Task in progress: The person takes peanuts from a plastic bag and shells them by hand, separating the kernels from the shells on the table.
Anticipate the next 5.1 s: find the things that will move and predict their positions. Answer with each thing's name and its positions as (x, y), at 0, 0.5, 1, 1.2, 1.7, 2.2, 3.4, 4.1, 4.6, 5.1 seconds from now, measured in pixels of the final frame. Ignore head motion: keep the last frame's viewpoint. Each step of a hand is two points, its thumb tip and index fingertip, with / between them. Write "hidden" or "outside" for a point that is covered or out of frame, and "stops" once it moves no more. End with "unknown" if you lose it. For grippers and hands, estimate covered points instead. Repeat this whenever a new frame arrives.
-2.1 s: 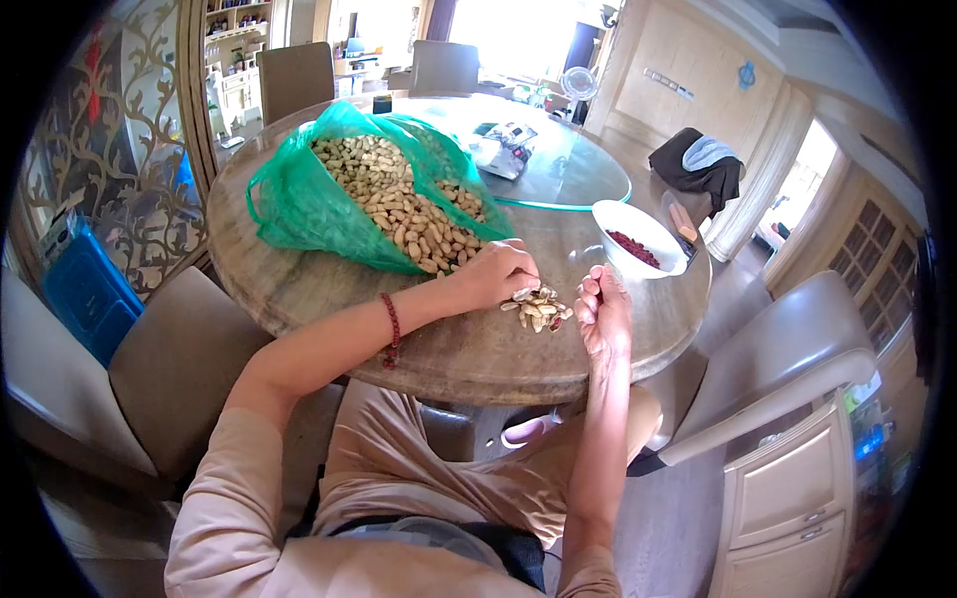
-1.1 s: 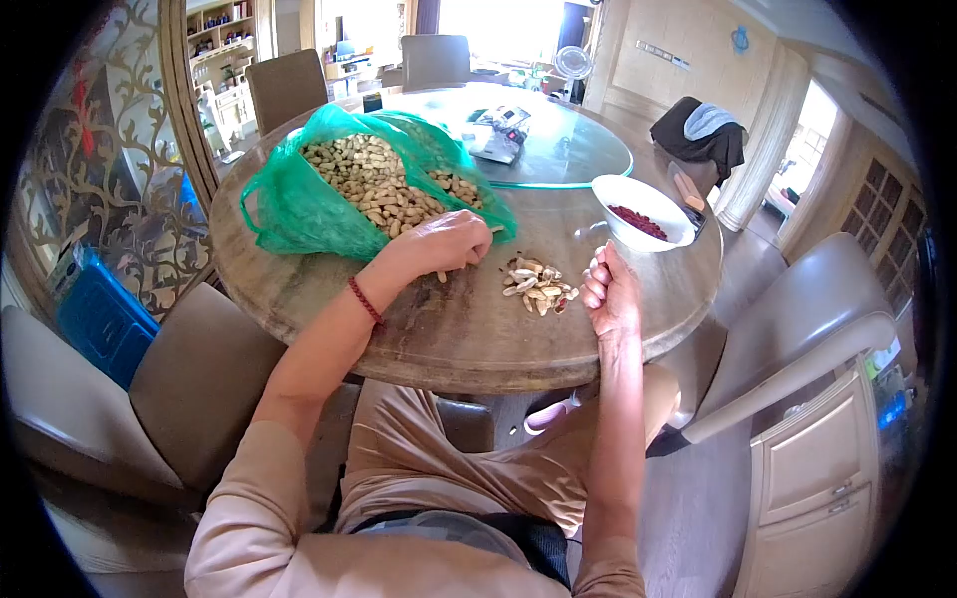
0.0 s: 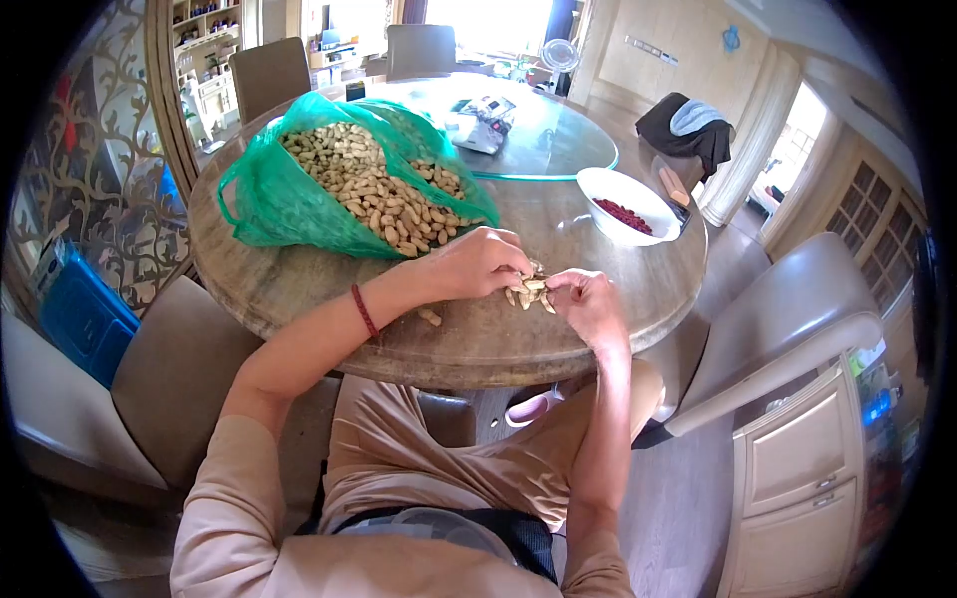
peanut pod: (526, 275) hidden hidden hidden (518, 203) (505, 231) (532, 249) (523, 245) (526, 240) hidden
peanut pod: (429, 315) (400, 349) hidden hidden hidden hidden hidden hidden hidden hidden
left hand: (516, 282)/(528, 272) (519, 268)/(528, 256) (499, 231)/(497, 227) (507, 231)/(509, 228) (507, 234)/(509, 234) (508, 213)/(518, 226) (517, 249)/(523, 241) (508, 261)/(522, 245) (511, 239)/(524, 224) (503, 250)/(511, 234)
right hand: (557, 298)/(553, 286) (567, 297)/(558, 280) (438, 426)/(434, 410) (367, 411)/(368, 406) (354, 458)/(357, 455) (500, 240)/(498, 246) (523, 249)/(528, 258) (520, 244)/(523, 261) (539, 241)/(531, 241) (535, 246)/(535, 239)

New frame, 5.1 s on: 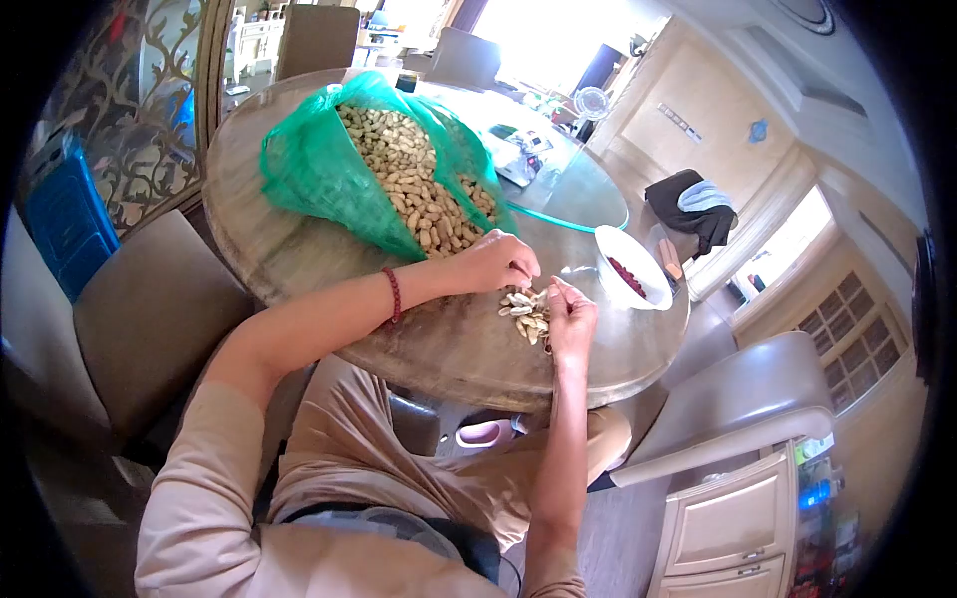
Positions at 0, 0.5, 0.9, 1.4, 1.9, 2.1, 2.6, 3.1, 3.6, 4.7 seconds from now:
peanut pod: hidden (501, 249) (508, 268) (543, 283) (552, 287) (548, 288) (547, 275) (547, 287) (549, 281) hidden
peanut pod: hidden (453, 280) (453, 280) (453, 280) hidden hidden hidden hidden hidden (520, 276)
left hand: (526, 283)/(536, 271) (464, 271)/(469, 265) (495, 268)/(500, 264) (535, 289)/(544, 285) (546, 290)/(550, 285) (545, 288)/(547, 283) (541, 280)/(546, 272) (542, 284)/(545, 279) (543, 279)/(552, 271) (508, 272)/(515, 273)
right hand: (555, 287)/(555, 281) (563, 287)/(559, 284) (561, 285)/(559, 282) (548, 288)/(545, 284) (555, 288)/(540, 297) (549, 289)/(539, 295) (557, 283)/(549, 282) (559, 283)/(546, 288) (564, 282)/(552, 285) (554, 288)/(554, 290)

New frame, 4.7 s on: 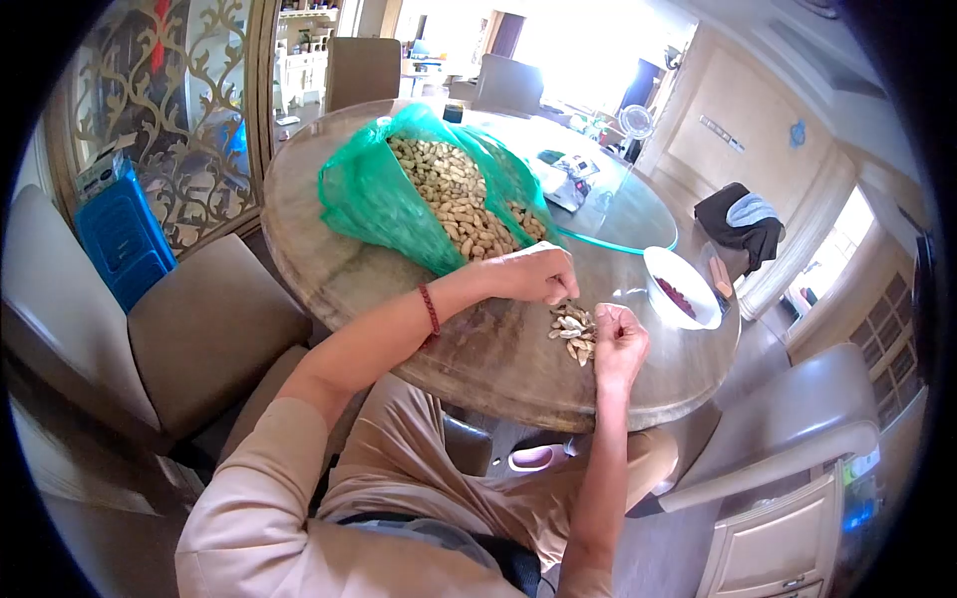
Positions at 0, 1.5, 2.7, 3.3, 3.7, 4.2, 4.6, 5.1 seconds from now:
peanut pod: (570, 299) (599, 317) (599, 306) (601, 293) (608, 301) (612, 299) hidden hidden
left hand: (558, 295)/(564, 297) (584, 331)/(597, 321) (593, 312)/(598, 304) (593, 294)/(597, 286) (594, 309)/(601, 296) (596, 299)/(600, 292) (582, 315)/(585, 308) (578, 300)/(582, 291)
right hand: (602, 310)/(602, 312) (597, 318)/(606, 340) (612, 304)/(594, 317) (616, 307)/(599, 320) (612, 303)/(588, 316) (625, 303)/(604, 318) (692, 280)/(678, 278) (704, 284)/(694, 279)

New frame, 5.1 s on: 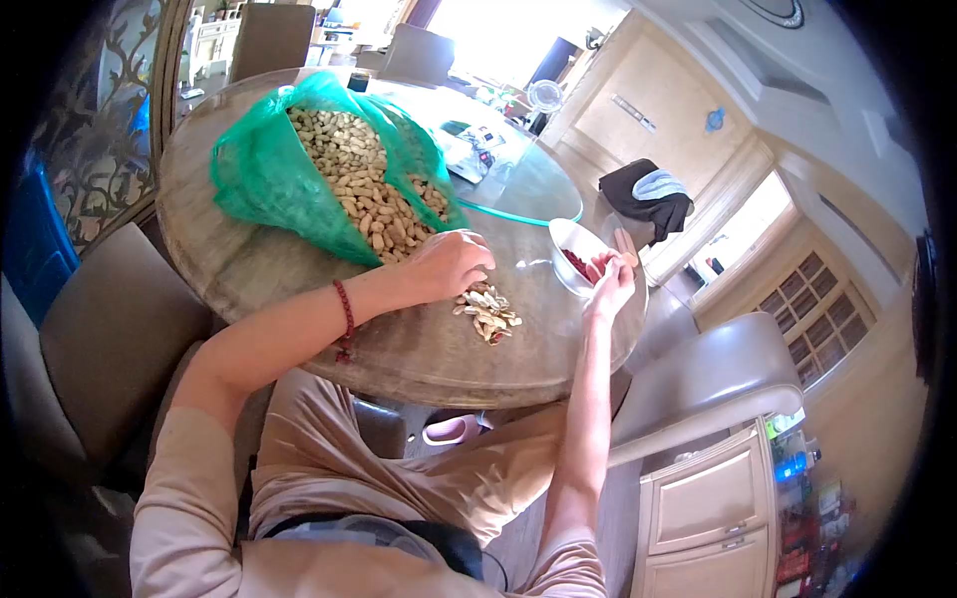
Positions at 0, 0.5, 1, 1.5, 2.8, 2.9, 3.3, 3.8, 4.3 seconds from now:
peanut pod: hidden (445, 217) hidden hidden (510, 268) (507, 268) (510, 281) (502, 280) (497, 276)
left hand: (484, 276)/(488, 266) (441, 208)/(442, 203) (426, 243)/(430, 235) (434, 239)/(436, 235) (502, 269)/(505, 266) (501, 271)/(504, 268) (501, 284)/(507, 277) (492, 296)/(508, 280) (498, 284)/(500, 276)
right hand: (614, 257)/(604, 252) (567, 262)/(562, 275) (562, 264)/(561, 276) (561, 263)/(564, 286) (512, 273)/(515, 263) (510, 274)/(515, 265) (508, 280)/(514, 289) (502, 281)/(503, 285) (504, 276)/(496, 276)

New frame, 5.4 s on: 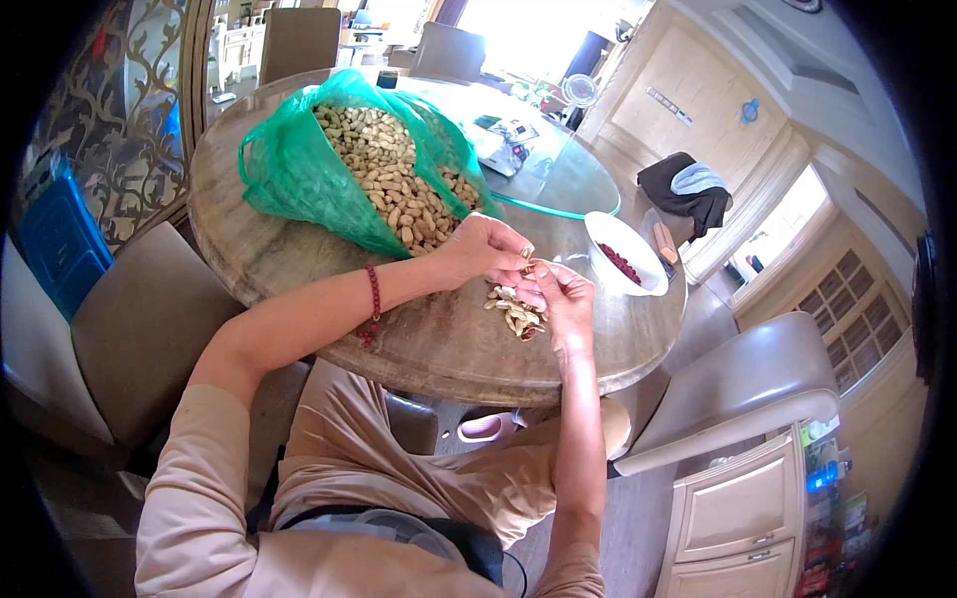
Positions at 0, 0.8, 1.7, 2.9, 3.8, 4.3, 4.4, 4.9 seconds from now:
left hand: (524, 260)/(527, 252) (524, 269)/(540, 260) (491, 219)/(499, 211) (490, 236)/(491, 229) (523, 287)/(532, 280) (529, 290)/(537, 280) (528, 295)/(536, 286) (533, 295)/(531, 290)
right hand: (540, 267)/(530, 264) (538, 273)/(535, 262) (637, 262)/(640, 263) (538, 340)/(537, 327) (542, 301)/(543, 289) (535, 303)/(537, 296) stops

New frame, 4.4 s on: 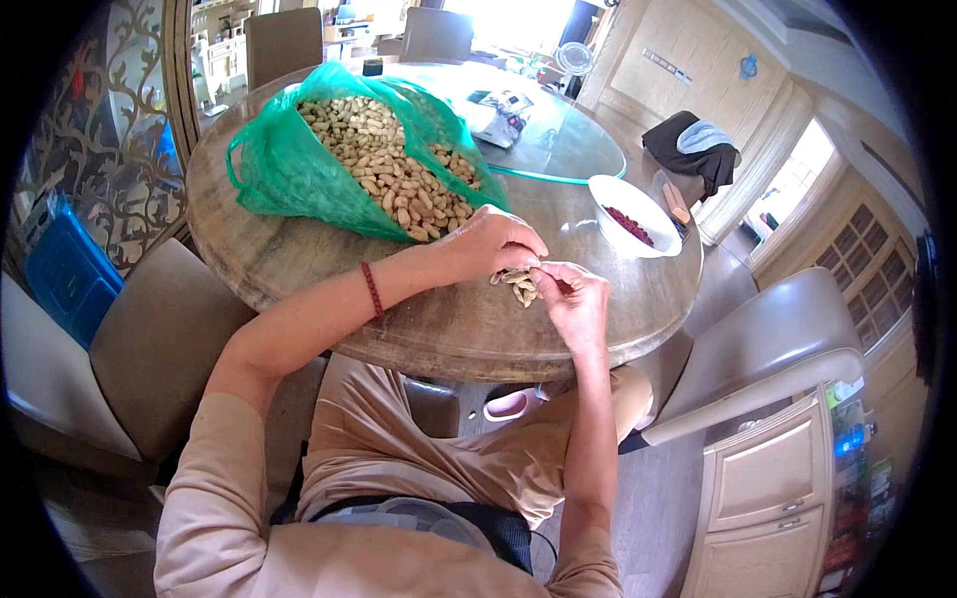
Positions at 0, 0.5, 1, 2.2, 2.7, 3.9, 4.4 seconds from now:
pile of empty peanut shells: (519, 286) (519, 286) (519, 286) (499, 269) stops
left hand: (532, 264)/(539, 254) (537, 264)/(534, 259) (536, 249)/(533, 247) (496, 240)/(511, 224) (497, 247)/(508, 241) (494, 238)/(499, 231) (488, 225)/(502, 215)
right hand: (538, 273)/(538, 267) (538, 271)/(537, 263) (561, 263)/(558, 258) (481, 291)/(508, 235) (481, 283)/(514, 227) (479, 279)/(500, 241) (497, 271)/(504, 258)

